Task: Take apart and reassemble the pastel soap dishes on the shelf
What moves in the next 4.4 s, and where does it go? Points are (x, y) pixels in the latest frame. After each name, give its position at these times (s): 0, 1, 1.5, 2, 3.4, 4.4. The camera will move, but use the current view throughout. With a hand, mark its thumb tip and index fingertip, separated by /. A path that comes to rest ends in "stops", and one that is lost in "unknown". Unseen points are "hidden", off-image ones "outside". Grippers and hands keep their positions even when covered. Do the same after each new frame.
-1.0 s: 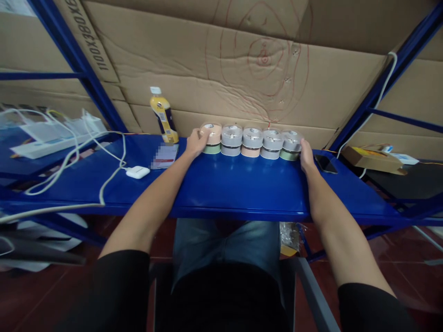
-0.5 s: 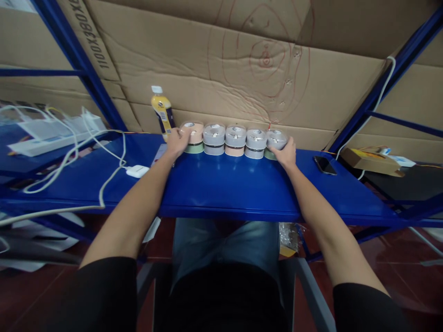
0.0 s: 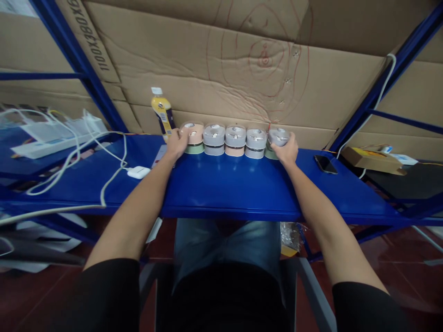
grey soap dish: (278, 137) (240, 171) (241, 171) (218, 158) (239, 172) (298, 150)
clear soap dish lid: (279, 135) (241, 167) (272, 155) (268, 165) (239, 167) (298, 146)
white soap dish base tray: hidden (248, 185) (241, 178) (241, 178) (246, 185) (298, 158)
left hand: (189, 130)/(182, 129) (240, 184)/(242, 154) (238, 179)/(242, 172) (218, 164)/(215, 162) (239, 187)/(239, 153) (233, 172)/(231, 151)
right hand: (272, 145)/(290, 133) (240, 184)/(235, 157) (263, 162)/(264, 153) (266, 175)/(264, 159) (237, 183)/(230, 160) (290, 152)/(308, 147)

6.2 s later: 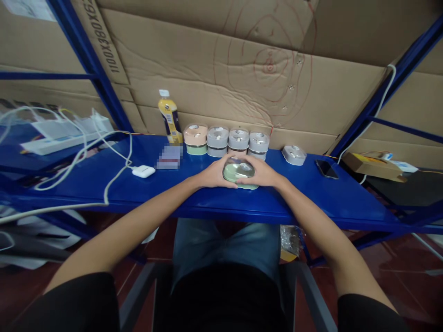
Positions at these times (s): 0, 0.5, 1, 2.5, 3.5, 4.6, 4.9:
green soap dish: (239, 173) (242, 170) (223, 159) (241, 174) (276, 154) stops
grey soap dish: (259, 142) (259, 142) (259, 142) (259, 142) (259, 142) (258, 136) (237, 171)
clear soap dish lid: (239, 169) (268, 159) (268, 166) (240, 170) (275, 150) stops
clear soap dish lid: hidden hidden hidden hidden (259, 138) (259, 133) (237, 167)
left hand: (237, 189)/(239, 154) (238, 180)/(240, 174) (222, 168)/(215, 165) (239, 188)/(237, 156) (235, 179)/(235, 160) (234, 171)/(231, 152) (232, 178)/(233, 156)
right hand: (236, 183)/(233, 158) (260, 168)/(264, 154) (262, 178)/(264, 161) (239, 187)/(234, 162) (279, 159)/(284, 152) (263, 143)/(266, 134) (249, 180)/(240, 161)

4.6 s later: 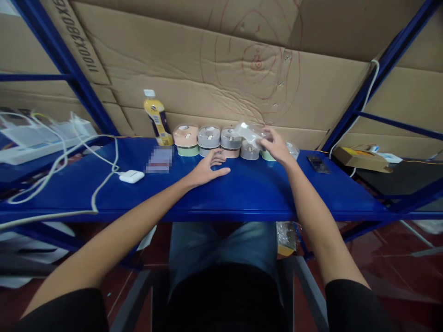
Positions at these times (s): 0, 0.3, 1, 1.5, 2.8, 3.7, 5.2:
grey soap dish: (251, 135) (230, 171) (233, 173) (217, 161) (235, 174) (264, 139) (290, 144)
clear soap dish lid: (251, 131) (230, 167) (254, 156) (255, 165) (234, 170) (265, 135) (290, 140)
white soap dish base tray: hidden (234, 183) (236, 181) (236, 181) (243, 187) hidden hidden
left hand: (228, 171)/(224, 152) (226, 178)/(226, 156) (230, 182)/(232, 174) (216, 167)/(211, 167) (235, 188)/(232, 157) (226, 172)/(223, 154) (228, 175)/(226, 162)
right hand: (255, 141)/(258, 132) (243, 180)/(233, 160) (249, 165)/(248, 153) (252, 173)/(252, 157) (233, 187)/(226, 162) (261, 152)/(269, 130) (242, 155)/(253, 150)

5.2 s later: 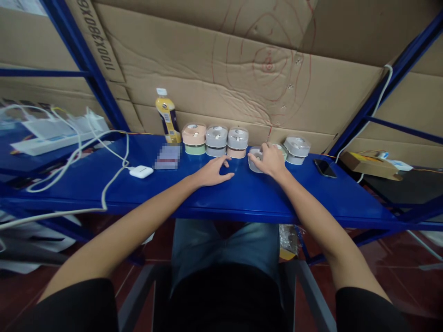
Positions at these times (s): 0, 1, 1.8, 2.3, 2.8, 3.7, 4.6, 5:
grey soap dish: (258, 160) (240, 172) (226, 164) (240, 171) (239, 173) (253, 153) stops
grey soap dish: (237, 138) (237, 138) (237, 138) (237, 138) (237, 138) (237, 138) (246, 145) (240, 169)
clear soap dish lid: (257, 155) (257, 156) (263, 167) (258, 158) (240, 169) (255, 148) hidden hidden
clear soap dish lid: hidden hidden hidden hidden hidden (238, 135) (247, 141) (241, 165)
left hand: (233, 175)/(232, 162) (237, 185)/(241, 168) (224, 174)/(221, 167) (239, 184)/(240, 156) (239, 188)/(238, 156) (234, 176)/(235, 159) (232, 160)/(227, 148) (234, 179)/(235, 157)
right hand: (248, 156)/(259, 152) (250, 165)/(252, 152) (258, 177)/(259, 160) (251, 170)/(249, 149) (237, 184)/(232, 161) (255, 149)/(260, 147) (257, 141)/(254, 139) (250, 180)/(241, 160)

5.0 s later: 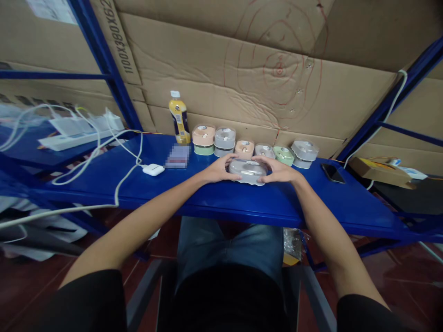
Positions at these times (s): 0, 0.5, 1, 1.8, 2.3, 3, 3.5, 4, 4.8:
grey soap dish: (247, 171) (247, 176) (245, 165) (246, 174) (249, 173) (253, 165) (282, 147) stops
pink soap dish: (244, 148) (244, 148) (244, 148) (244, 148) (244, 148) (244, 148) (244, 148) (241, 150) (248, 173)
clear soap dish lid: (248, 167) (258, 162) (276, 166) (260, 165) (249, 169) (254, 161) (282, 142) (284, 143) hidden
clear soap dish lid: hidden hidden hidden hidden hidden hidden (245, 146) (241, 147) (244, 169)
white soap dish base tray: (249, 183) (252, 185) (252, 185) (252, 185) (258, 188) hidden hidden hidden hidden
left hand: (241, 180)/(242, 158) (244, 188)/(246, 162) (241, 174)/(240, 170) (246, 184)/(245, 159) (246, 189)/(245, 152) (243, 179)/(239, 146) (243, 177)/(244, 151) (237, 168)/(237, 153) (242, 188)/(242, 153)
right hand: (256, 182)/(248, 162) (254, 170)/(254, 156) (271, 175)/(271, 161) (256, 177)/(253, 157) (245, 182)/(241, 161) (254, 179)/(253, 152) (273, 146)/(288, 140) (237, 160)/(239, 144) (241, 188)/(234, 162)

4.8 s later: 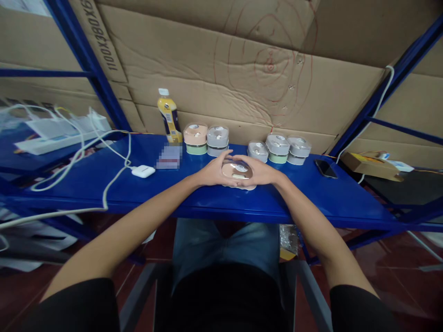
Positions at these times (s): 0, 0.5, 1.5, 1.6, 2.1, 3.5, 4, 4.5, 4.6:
pink soap dish: (237, 172) (240, 173) (240, 170) (241, 172) (241, 172) (241, 150) (241, 150) (241, 150) hidden
grey soap dish: (217, 136) (217, 136) (217, 136) (217, 136) (217, 136) (217, 135) (218, 135) (237, 136) (243, 146)
clear soap dish lid: (237, 168) (259, 154) (258, 156) (245, 164) (241, 167) (238, 144) (238, 144) hidden hidden
left hand: (236, 187)/(236, 151) (238, 185)/(241, 168) (237, 181)/(235, 156) (240, 184)/(236, 154) (240, 189)/(237, 150) (243, 144)/(232, 130) (234, 139)/(226, 127) (245, 152)/(241, 128) (243, 161)/(246, 139)
right hand: (235, 187)/(228, 161) (254, 164)/(253, 150) (254, 171)/(253, 149) (245, 178)/(242, 152) (238, 181)/(235, 157) (242, 160)/(245, 160) (233, 185)/(214, 183) unknown

